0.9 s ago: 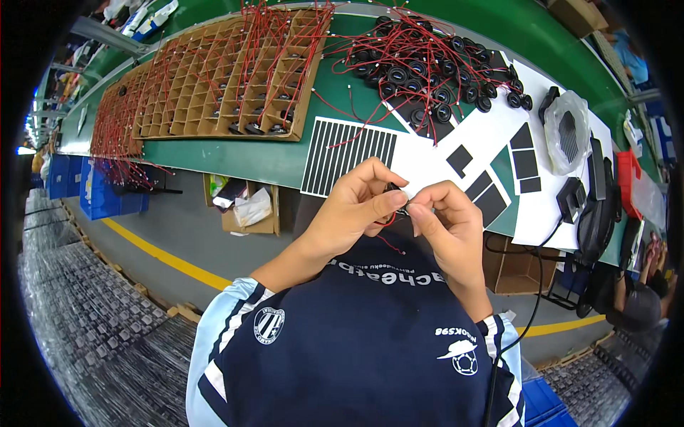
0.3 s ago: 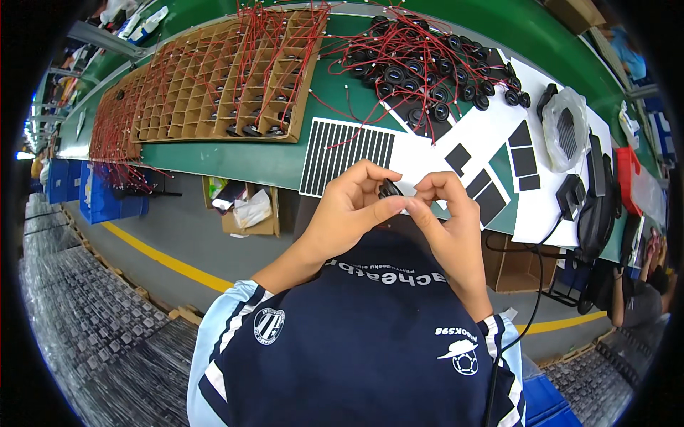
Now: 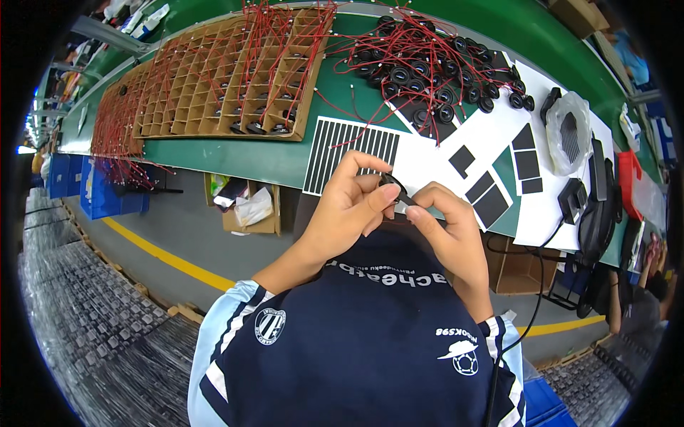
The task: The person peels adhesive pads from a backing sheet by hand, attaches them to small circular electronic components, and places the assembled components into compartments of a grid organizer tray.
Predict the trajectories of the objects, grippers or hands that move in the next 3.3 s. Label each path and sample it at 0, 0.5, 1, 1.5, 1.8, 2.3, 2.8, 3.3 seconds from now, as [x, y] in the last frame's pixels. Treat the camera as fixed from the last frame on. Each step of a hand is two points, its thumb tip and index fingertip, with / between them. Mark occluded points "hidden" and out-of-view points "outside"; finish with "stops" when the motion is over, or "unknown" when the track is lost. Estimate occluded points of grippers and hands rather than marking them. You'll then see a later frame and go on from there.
left hand: [395, 189]/[390, 172] [388, 188]/[388, 184] [403, 203]/[394, 189] [399, 195]/[400, 185] [394, 196]/[385, 184] [399, 204]/[387, 182] [399, 202]/[384, 185] [401, 204]/[386, 189]

